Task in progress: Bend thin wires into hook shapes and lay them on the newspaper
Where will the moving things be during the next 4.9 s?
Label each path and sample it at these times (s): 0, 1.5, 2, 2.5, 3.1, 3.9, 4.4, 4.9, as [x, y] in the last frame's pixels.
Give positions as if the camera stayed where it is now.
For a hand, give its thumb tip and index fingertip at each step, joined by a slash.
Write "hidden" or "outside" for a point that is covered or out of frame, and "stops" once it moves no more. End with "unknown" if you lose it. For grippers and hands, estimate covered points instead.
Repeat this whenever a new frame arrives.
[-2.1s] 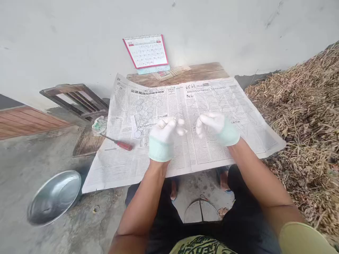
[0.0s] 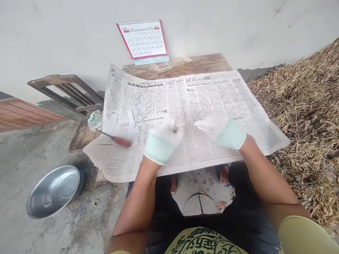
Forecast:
thin metal wire: [185, 126] [190, 123] [183, 123] [190, 123] [187, 125] [190, 124] [192, 126] [191, 127]
left hand: [180, 128]/[178, 136] [183, 126]/[187, 133] [178, 122]/[185, 128] [178, 124]/[185, 128] [177, 119]/[182, 122] [186, 123]/[185, 125] [183, 122]/[183, 126] [177, 118]/[177, 125]
right hand: [199, 126]/[198, 132] [198, 124]/[193, 124] [200, 121]/[193, 116] [201, 119]/[194, 119] [197, 123]/[192, 130] [199, 122]/[193, 126] [200, 124]/[193, 127] [199, 125]/[190, 126]

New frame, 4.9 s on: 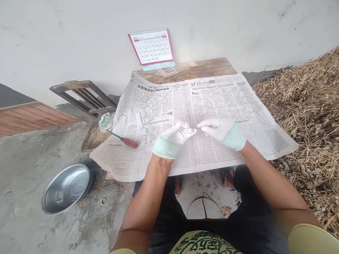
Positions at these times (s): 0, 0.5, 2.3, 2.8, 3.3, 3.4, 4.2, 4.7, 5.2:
thin metal wire: [196, 129] [196, 132] hidden [205, 142] [213, 130] [214, 127] [214, 126] [213, 125] [211, 127]
left hand: [183, 121]/[183, 127] [184, 123]/[180, 130] [182, 126]/[178, 134] [185, 130]/[181, 136] [190, 134]/[185, 142] [188, 131]/[182, 139] [185, 124]/[179, 132] [184, 123]/[184, 132] [183, 119]/[188, 135]

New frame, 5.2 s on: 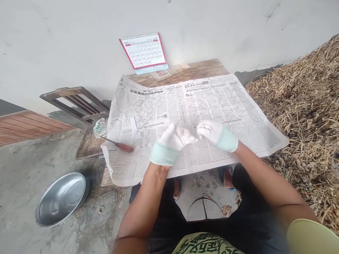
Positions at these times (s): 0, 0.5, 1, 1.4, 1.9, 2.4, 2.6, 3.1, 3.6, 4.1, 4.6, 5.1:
thin metal wire: [204, 128] [195, 132] [195, 134] [199, 126] [203, 128] [201, 129] [202, 131] [211, 135] [221, 134] [222, 133] [220, 137] [217, 140]
left hand: [176, 122]/[181, 136] [176, 123]/[181, 138] [176, 125]/[185, 135] [183, 125]/[181, 122] [203, 120]/[200, 128] [190, 115]/[189, 124] [201, 128]/[206, 127] [200, 134]/[203, 134] [194, 140]/[195, 130] [205, 143]/[204, 135] [200, 147]/[204, 136] [199, 141]/[198, 133]
right hand: [198, 130]/[199, 137] [198, 129]/[193, 132] [196, 125]/[197, 136] [198, 118]/[197, 126] [201, 127]/[199, 135] [204, 131]/[204, 139] [204, 136]/[207, 141] [211, 139]/[216, 143] [222, 136]/[226, 142] [222, 131]/[230, 143] [218, 136]/[228, 145] [216, 139]/[226, 147]

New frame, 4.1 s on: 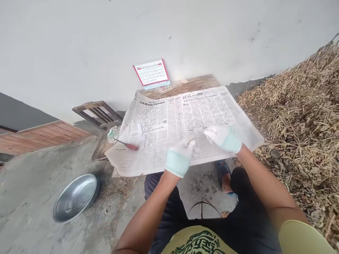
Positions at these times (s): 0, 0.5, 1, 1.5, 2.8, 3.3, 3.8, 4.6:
thin metal wire: [204, 132] [203, 135] [202, 139] [199, 142] [192, 145] [191, 148] [190, 150] [191, 153]
left hand: [193, 141]/[194, 136] [190, 145]/[194, 137] [188, 140]/[189, 134] [180, 141]/[187, 144] [182, 162]/[182, 165] [177, 161]/[182, 165] [173, 163]/[179, 169] [172, 163]/[181, 160]
right hand: [203, 130]/[211, 141] [201, 135]/[211, 143] [201, 137]/[210, 144] [197, 142]/[203, 150] [196, 148]/[190, 144] [195, 150]/[189, 147] [195, 152]/[188, 148] [196, 156]/[189, 151]

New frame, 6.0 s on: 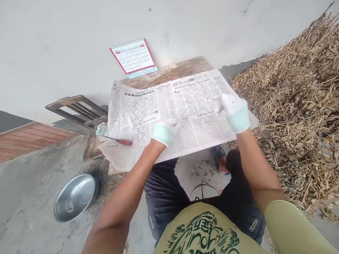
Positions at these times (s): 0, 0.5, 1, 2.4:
left hand: [178, 124]/[175, 131] [184, 134]/[186, 138] [193, 134]/[195, 141] [160, 87]/[161, 91]
right hand: [221, 93]/[213, 103] [222, 95]/[214, 104] [272, 83]/[248, 84] [227, 100]/[216, 109]

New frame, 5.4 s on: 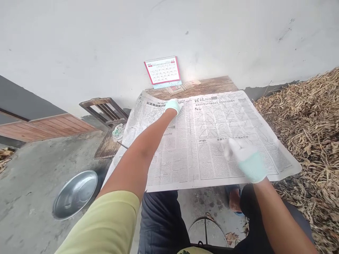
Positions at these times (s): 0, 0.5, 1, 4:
left hand: [183, 106]/[178, 103] [183, 112]/[181, 109] [181, 104]/[178, 104] [186, 109]/[188, 111]
right hand: [228, 139]/[227, 156] [226, 142]/[227, 157] [226, 142]/[224, 155] [240, 133]/[233, 143]

